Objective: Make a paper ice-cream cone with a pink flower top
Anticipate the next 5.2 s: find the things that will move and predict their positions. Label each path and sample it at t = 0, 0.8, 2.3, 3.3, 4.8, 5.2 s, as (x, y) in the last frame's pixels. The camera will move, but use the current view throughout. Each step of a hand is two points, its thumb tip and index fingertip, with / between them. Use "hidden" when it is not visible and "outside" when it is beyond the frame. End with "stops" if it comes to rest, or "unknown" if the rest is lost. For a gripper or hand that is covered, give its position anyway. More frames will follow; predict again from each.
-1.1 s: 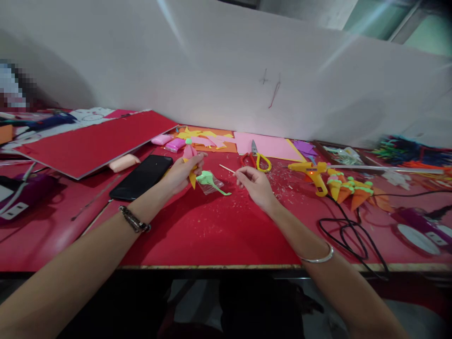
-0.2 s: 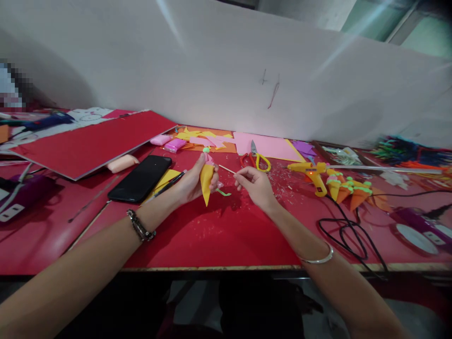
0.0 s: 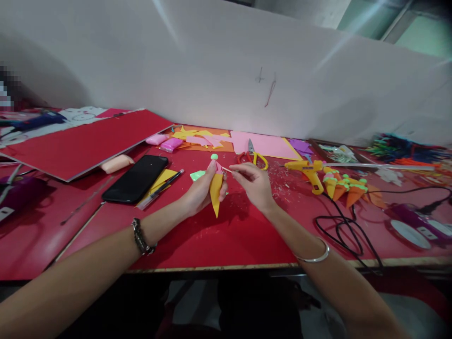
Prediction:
yellow paper cone with pink top: (215, 186) (214, 179) (214, 182) (219, 184) (218, 180) (208, 172)
thin wooden stick: (230, 171) (235, 174) (235, 174) (235, 174) (253, 185) (230, 173)
left hand: (212, 160)/(227, 179) (223, 167)/(223, 181) (220, 165)/(227, 179) (231, 182)/(228, 188) (226, 180)/(226, 181) (220, 173)/(217, 176)
right hand: (235, 173)/(229, 169) (238, 170)/(236, 170) (239, 173)/(239, 173) (239, 171)/(235, 173) (265, 188)/(262, 190) (225, 158)/(225, 155)

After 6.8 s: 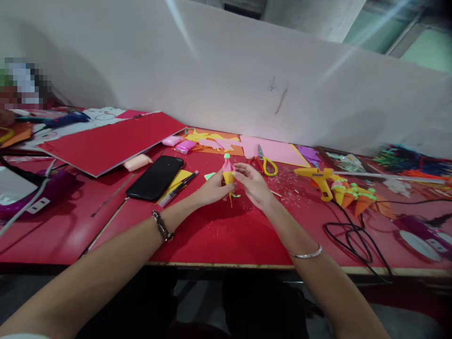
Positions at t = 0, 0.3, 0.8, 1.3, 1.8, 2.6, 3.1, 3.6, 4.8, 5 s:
thin wooden stick: (275, 194) (274, 193) (271, 191) (243, 175) (246, 177) (244, 175) (241, 173) (240, 174) (252, 179) (251, 179)
left hand: (235, 186)/(233, 182) (238, 186)/(234, 183) (235, 187)/(235, 186) (231, 178)/(231, 176) (232, 184)/(234, 193) (234, 186)/(232, 193) (234, 178)/(232, 185) (235, 179)/(233, 185) (239, 183)/(238, 189) (239, 181)/(237, 189)
right hand: (234, 174)/(234, 167) (233, 176)/(228, 170) (233, 176)/(230, 167) (240, 201)/(239, 196) (238, 195)/(234, 197) (246, 170)/(244, 166) (246, 168)/(242, 167) (243, 171)/(243, 173) (253, 163)/(249, 165) (250, 166)/(251, 162)

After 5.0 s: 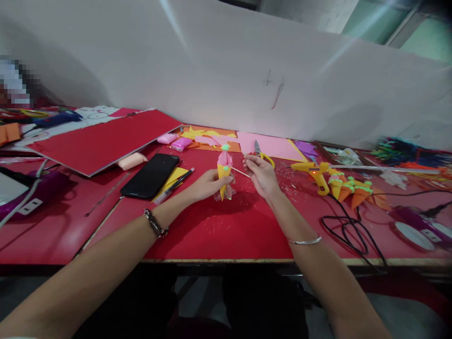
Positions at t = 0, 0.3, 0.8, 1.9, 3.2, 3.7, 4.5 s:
thin wooden stick: (247, 175) (245, 174) (239, 171) (241, 172) (273, 190) stops
left hand: (234, 177)/(233, 185) (232, 176)/(233, 185) (232, 173)/(232, 180) (237, 178)/(234, 173) (239, 179)/(236, 172) stops
right hand: (246, 162)/(246, 158) (246, 161)/(247, 160) (241, 164)/(242, 160) (240, 163)/(237, 159) (235, 164)/(236, 156) stops

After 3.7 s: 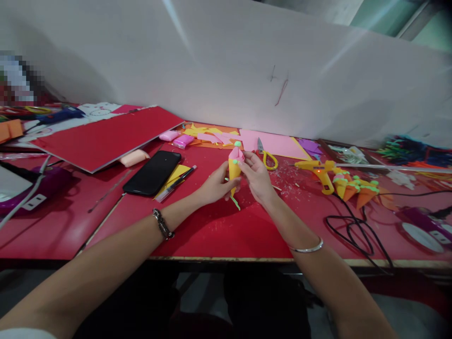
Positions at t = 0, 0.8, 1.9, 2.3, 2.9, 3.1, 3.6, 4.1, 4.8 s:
yellow paper cone with pink top: (234, 168) (235, 167) (226, 164) (226, 163) (226, 165) (228, 167) (227, 168) (228, 165) (224, 162)
thin wooden stick: (277, 188) (277, 188) (256, 177) (254, 177) (257, 177) (257, 178) (246, 172) (238, 169) (237, 167)
thin green clay strip: (236, 202) (236, 202) (229, 200) (229, 199) (230, 196) (230, 195) (231, 193) stops
left hand: (243, 179)/(241, 170) (243, 179)/(241, 168) (235, 176)/(231, 173) (234, 175)/(231, 174) (230, 177)/(228, 185) (233, 180)/(230, 188) (231, 180)/(227, 190) (235, 176)/(234, 180) (235, 171)/(229, 172)
right hand: (239, 162)/(239, 154) (239, 161)/(239, 153) (234, 205)/(232, 202) (233, 208)/(227, 200) (234, 201)/(232, 197) (237, 197)/(234, 199) (234, 196)/(233, 197) (242, 172)/(242, 172) (241, 163)/(241, 169)

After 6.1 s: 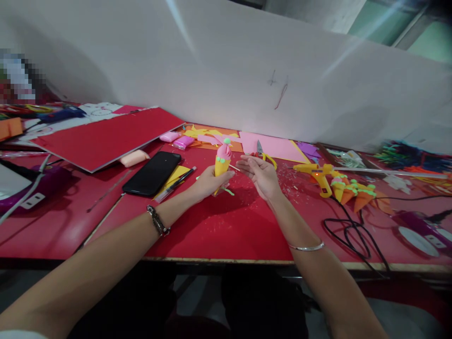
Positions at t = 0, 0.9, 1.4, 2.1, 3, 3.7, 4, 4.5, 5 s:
yellow paper cone with pink top: (222, 165) (227, 170) (227, 171) (229, 171) (229, 172) (220, 165) stops
thin wooden stick: (237, 169) (246, 174) (276, 191) (275, 191) (275, 191) (236, 168) (253, 178) (254, 179) (244, 173)
left hand: (235, 173)/(226, 182) (238, 176)/(231, 184) (240, 177)/(234, 182) (242, 179)/(233, 187) (243, 181)/(233, 192) (235, 172)/(227, 186) (230, 170)/(226, 184) (231, 175)/(226, 188) (231, 174)/(225, 188)
right hand: (249, 159)/(242, 158) (245, 161)/(243, 155) (238, 165)/(236, 163) (237, 165)/(238, 157) (235, 166)/(235, 156) (236, 172)/(240, 179) (230, 197)/(232, 194) (234, 190)/(227, 188) (231, 186)/(226, 186)

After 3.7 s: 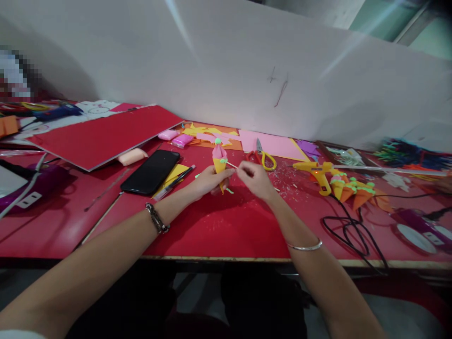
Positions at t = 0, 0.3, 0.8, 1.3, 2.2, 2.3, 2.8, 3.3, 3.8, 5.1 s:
thin wooden stick: (235, 167) (253, 176) (254, 177) (244, 171) (235, 167) stops
left hand: (234, 170)/(226, 184) (230, 168)/(225, 182) (231, 173)/(226, 186) (230, 172)/(224, 186) (230, 173)/(222, 184) (230, 172)/(222, 184) (230, 171)/(224, 184) (235, 174)/(229, 184) (232, 177)/(224, 191) (231, 183)/(230, 189)
right hand: (236, 171)/(239, 177) (230, 195)/(232, 193) (234, 189)/(227, 187) (231, 184)/(225, 185) (244, 164)/(245, 163) (242, 165)/(244, 165) (244, 161)/(238, 161) (240, 165)/(242, 167) (242, 164)/(238, 159) (240, 166)/(241, 162)

